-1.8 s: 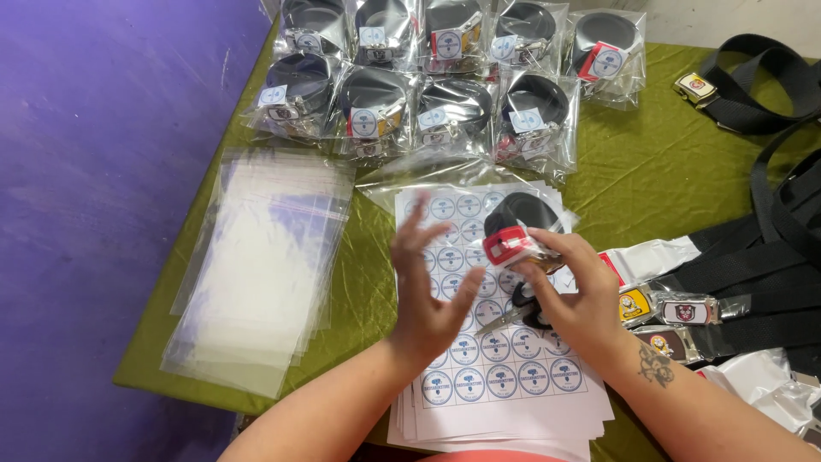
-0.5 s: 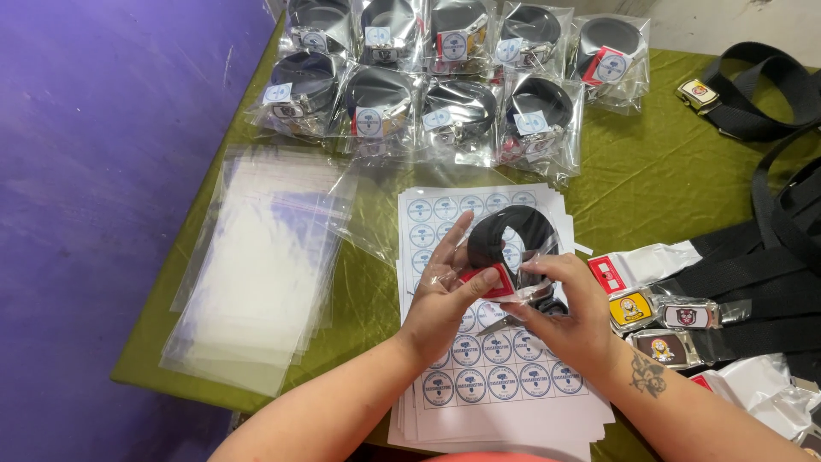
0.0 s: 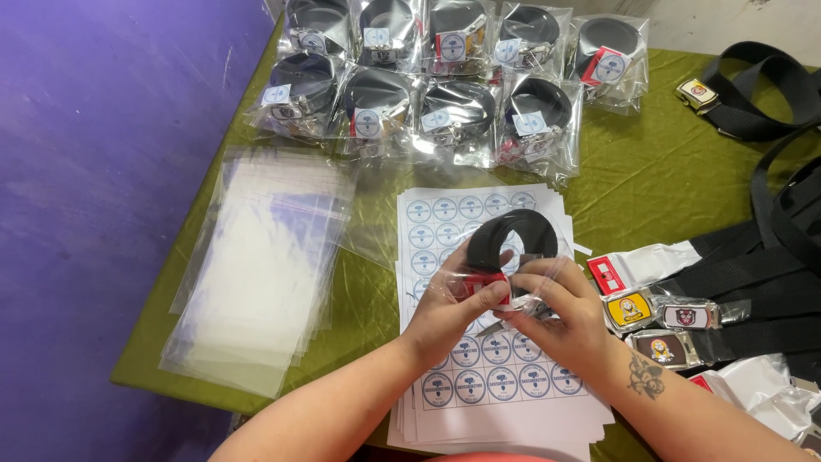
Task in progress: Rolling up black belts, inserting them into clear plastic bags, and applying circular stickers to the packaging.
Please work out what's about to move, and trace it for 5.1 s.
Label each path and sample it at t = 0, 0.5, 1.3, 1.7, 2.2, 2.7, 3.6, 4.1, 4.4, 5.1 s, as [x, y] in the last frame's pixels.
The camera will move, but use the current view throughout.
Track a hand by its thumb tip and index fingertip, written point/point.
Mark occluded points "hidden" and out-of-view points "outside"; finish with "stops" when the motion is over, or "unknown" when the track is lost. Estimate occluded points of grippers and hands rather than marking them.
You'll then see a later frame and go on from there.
rolled black belt with red tag: [508, 254] [501, 264] [519, 233] [504, 246] [521, 236] [528, 231] [498, 245] [494, 249] [501, 248] [503, 255]
clear plastic bag: [443, 228] [441, 233] [437, 181] [441, 175] [435, 180] [445, 185] [444, 229] [439, 217] [434, 217] [430, 214]
left hand: [508, 288]/[489, 228] [490, 274]/[477, 215] [521, 296]/[491, 232] [485, 256]/[472, 243] [480, 250]/[478, 249] [482, 255]/[479, 255] [491, 305]/[475, 304] [469, 269]/[461, 263] [466, 262]/[468, 250] [485, 273]/[485, 268]
right hand: [499, 308]/[509, 278] [497, 319]/[503, 290] [545, 267]/[527, 263] [536, 255]/[517, 260] [558, 246]/[522, 246] [587, 238]/[537, 234] [511, 279]/[506, 261] [492, 289]/[496, 268] [505, 282]/[512, 262] [497, 287]/[510, 275]

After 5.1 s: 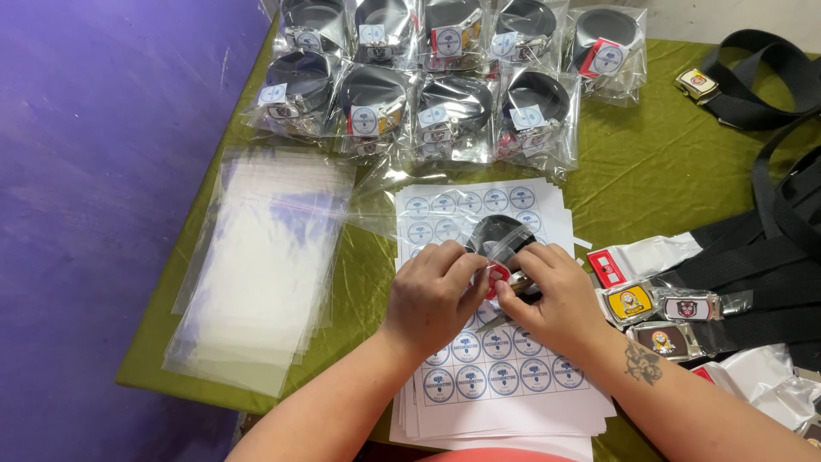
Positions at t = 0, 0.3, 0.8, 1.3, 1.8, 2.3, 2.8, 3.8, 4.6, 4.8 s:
rolled black belt with red tag: [500, 250] [504, 243] [495, 244] [499, 241] [505, 242] [508, 241] [513, 239] [497, 240] [504, 243] [504, 247]
clear plastic bag: [426, 210] [428, 209] [424, 209] [425, 211] [430, 214] [430, 215] [484, 179] [464, 182] stops
left hand: [483, 269]/[482, 264] [482, 270]/[488, 268] [487, 269]/[489, 265] [493, 274]/[492, 271] [509, 279]/[504, 279] [536, 310]/[527, 299] [473, 242]/[450, 213] [477, 243]/[471, 221] [485, 250]/[476, 238] [495, 262]/[479, 246]
right hand: [495, 282]/[508, 270] [505, 264]/[515, 261] [509, 275]/[502, 261] [503, 273]/[500, 258] [503, 281]/[511, 258] [511, 277]/[524, 253] [561, 212]/[544, 227] [547, 229]/[517, 244] [562, 232]/[516, 243] [537, 251]/[520, 247]

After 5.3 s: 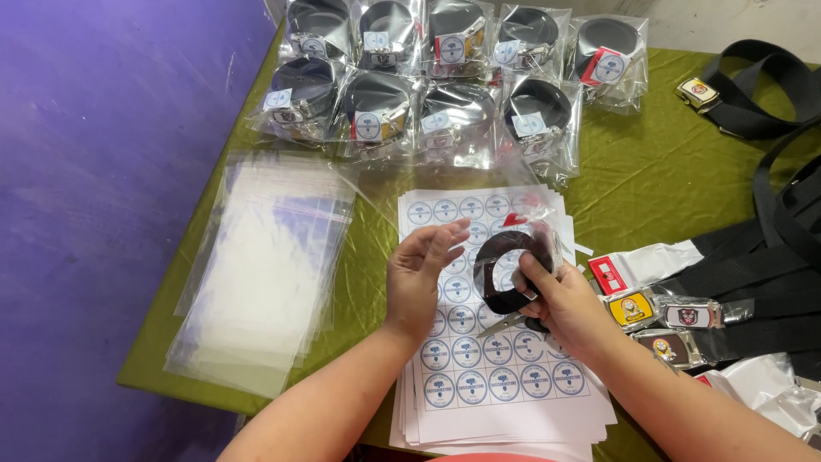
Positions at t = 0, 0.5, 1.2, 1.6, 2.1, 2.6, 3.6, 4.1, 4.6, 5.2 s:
rolled black belt with red tag: [513, 267] [512, 269] [502, 245] [494, 236] [496, 241] [491, 245] [470, 243] [464, 243] [492, 228] [456, 226]
clear plastic bag: [464, 208] [481, 207] [467, 203] [441, 214] [453, 226] [451, 220] [455, 236] [452, 234] [492, 228] [468, 234]
left hand: [447, 232]/[460, 227] [481, 254]/[468, 224] [503, 272]/[494, 253] [426, 242]/[454, 222] [500, 268]/[494, 247] [515, 275]/[503, 247] [553, 343]/[555, 284] [536, 333]/[570, 308] [405, 217]/[384, 198] [409, 217]/[452, 216]
right hand: [523, 256]/[524, 273] [523, 253]/[523, 274] [552, 254]/[522, 240] [509, 280]/[507, 259] [509, 286]/[499, 258] [499, 300]/[488, 270] [490, 300]/[493, 257] [493, 292]/[485, 252] [514, 267]/[502, 246] [488, 318]/[487, 271]

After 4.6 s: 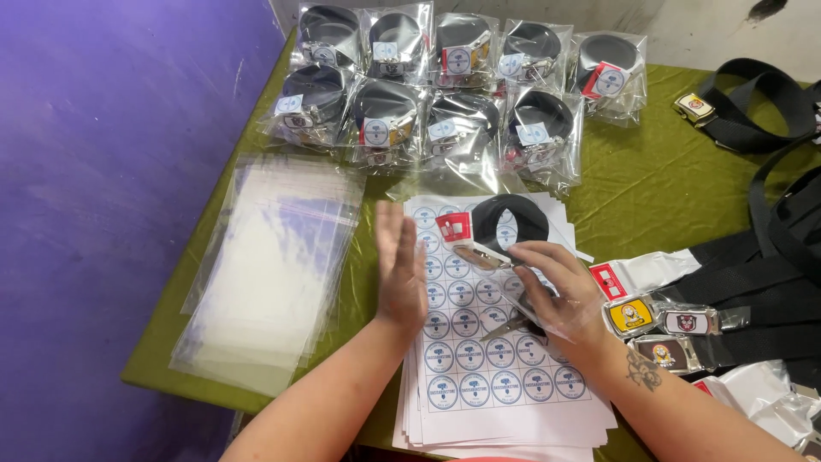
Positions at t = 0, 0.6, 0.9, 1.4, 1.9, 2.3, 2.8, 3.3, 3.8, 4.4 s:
rolled black belt with red tag: [498, 231] [462, 230] [464, 231] [441, 224] [467, 206] [426, 198] [445, 230] [442, 225] stops
clear plastic bag: [498, 231] [475, 236] [483, 236] [468, 214] [484, 153] [480, 181] [489, 231] [496, 216] stops
left hand: [414, 218]/[392, 201] [416, 220]/[458, 220] [404, 218]/[462, 221] [385, 213]/[449, 218] [400, 217]/[460, 235] [356, 195]/[406, 186] [427, 222]/[411, 199] [418, 211]/[400, 182] [447, 241]/[450, 236] [416, 210]/[405, 197]
right hand: [519, 270]/[508, 248] [494, 318]/[495, 271] [497, 294]/[496, 272] [458, 272]/[470, 255] [451, 120]/[485, 113] [535, 230]/[545, 223] [562, 243]/[550, 242] [604, 233]/[601, 224] [554, 320]/[539, 303] [544, 317]/[545, 282]

